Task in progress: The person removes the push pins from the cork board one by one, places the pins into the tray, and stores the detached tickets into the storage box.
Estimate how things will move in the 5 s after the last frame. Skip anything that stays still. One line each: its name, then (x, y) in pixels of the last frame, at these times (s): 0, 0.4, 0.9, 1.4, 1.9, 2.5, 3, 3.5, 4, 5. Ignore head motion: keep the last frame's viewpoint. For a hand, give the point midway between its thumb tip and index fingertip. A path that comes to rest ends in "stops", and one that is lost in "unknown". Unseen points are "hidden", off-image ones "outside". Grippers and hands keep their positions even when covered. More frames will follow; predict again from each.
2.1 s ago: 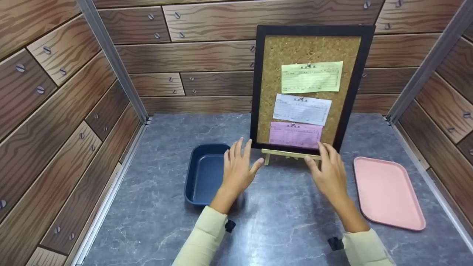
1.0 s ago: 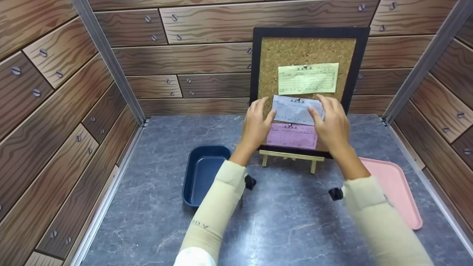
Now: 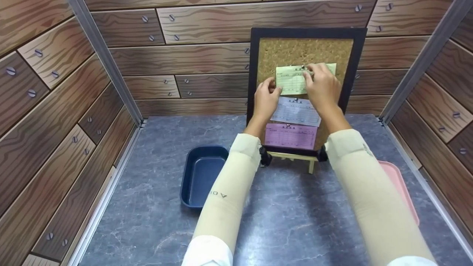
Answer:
green paper ticket: (305, 79) (303, 79) (304, 79) (304, 80) (304, 80) (305, 80) (304, 77) (284, 87) (257, 106) (211, 149)
small metal push pin: (303, 66) (303, 67) (302, 66) (302, 67) (301, 68) (300, 70) (309, 72) (329, 98) (353, 126) (376, 172)
left hand: (283, 87) (283, 86) (283, 86) (283, 85) (283, 85) (283, 86) (279, 84) (261, 97) (237, 119) (203, 168)
right hand: (310, 75) (308, 74) (308, 73) (307, 73) (308, 73) (306, 76) (314, 80) (334, 105) (356, 130) (378, 174)

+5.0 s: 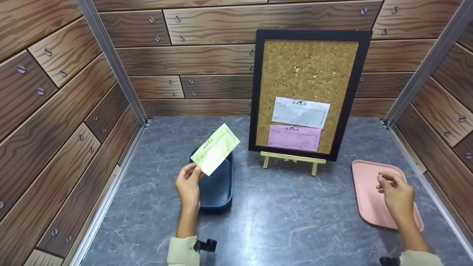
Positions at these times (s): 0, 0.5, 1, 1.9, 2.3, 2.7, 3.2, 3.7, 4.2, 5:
green paper ticket: (215, 149) (207, 165) (205, 173) (212, 176) stops
small metal push pin: (380, 175) (381, 188) (379, 192) (376, 197) (376, 197) hidden hidden hidden hidden hidden
left hand: (206, 168) (202, 181) (203, 183) (213, 175) (230, 160) (246, 148) (260, 137) (270, 124) (276, 115) (281, 110)
right hand: (382, 177) (383, 190) (381, 195) (383, 189) (376, 171) (362, 158) (348, 143) (329, 127) (314, 116) (305, 106)

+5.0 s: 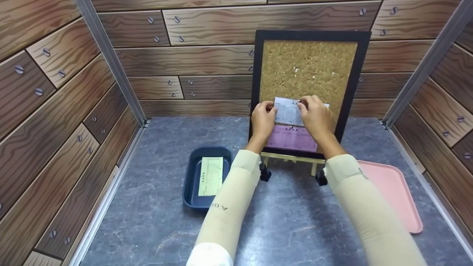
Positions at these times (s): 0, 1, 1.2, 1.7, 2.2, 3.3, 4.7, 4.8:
white paper ticket: (298, 112) (300, 114) (300, 113) (299, 113) (300, 113) (291, 113) (244, 137) (240, 140)
small metal push pin: (299, 101) (298, 102) (298, 102) (298, 102) (298, 103) (301, 107) (362, 139) (366, 143)
left hand: (280, 110) (281, 111) (281, 110) (281, 109) (281, 111) (272, 114) (226, 146) (222, 149)
right hand: (304, 106) (305, 106) (305, 107) (304, 106) (304, 108) (307, 112) (365, 143) (369, 146)

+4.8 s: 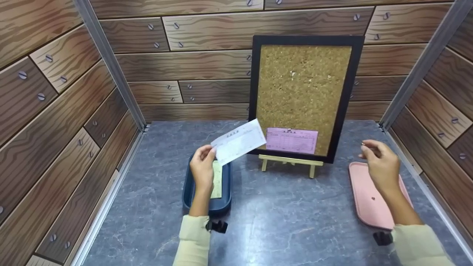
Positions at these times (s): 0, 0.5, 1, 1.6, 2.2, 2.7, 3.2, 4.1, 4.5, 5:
white paper ticket: (239, 142) (217, 153) (208, 165) (207, 168) (207, 176) (208, 185) stops
small metal push pin: (362, 144) (374, 160) (376, 179) (374, 189) (373, 193) (366, 196) stops
left hand: (221, 152) (203, 165) (197, 173) (195, 176) (200, 178) (204, 176) (227, 162) (257, 148) (264, 143) (272, 138)
right hand: (365, 147) (377, 162) (378, 180) (377, 191) (375, 194) (375, 190) (360, 171) (324, 151) (310, 144) (300, 138)

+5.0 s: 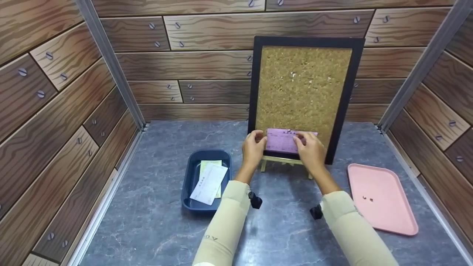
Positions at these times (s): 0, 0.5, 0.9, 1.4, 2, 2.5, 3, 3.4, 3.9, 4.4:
purple paper ticket: (291, 141) (290, 141) (289, 141) (289, 141) (289, 141) (289, 141) (289, 141) (284, 140) (274, 137) (249, 136)
small metal push pin: (288, 130) (288, 131) (288, 131) (287, 131) (286, 132) (286, 132) (286, 133) (293, 133) (311, 136) (338, 146)
left hand: (271, 139) (274, 137) (275, 137) (274, 137) (274, 137) (274, 137) (272, 138) (267, 140) (254, 140) (232, 146)
right hand: (300, 139) (295, 136) (294, 135) (294, 135) (293, 135) (293, 137) (292, 136) (298, 137) (316, 140) (343, 150)

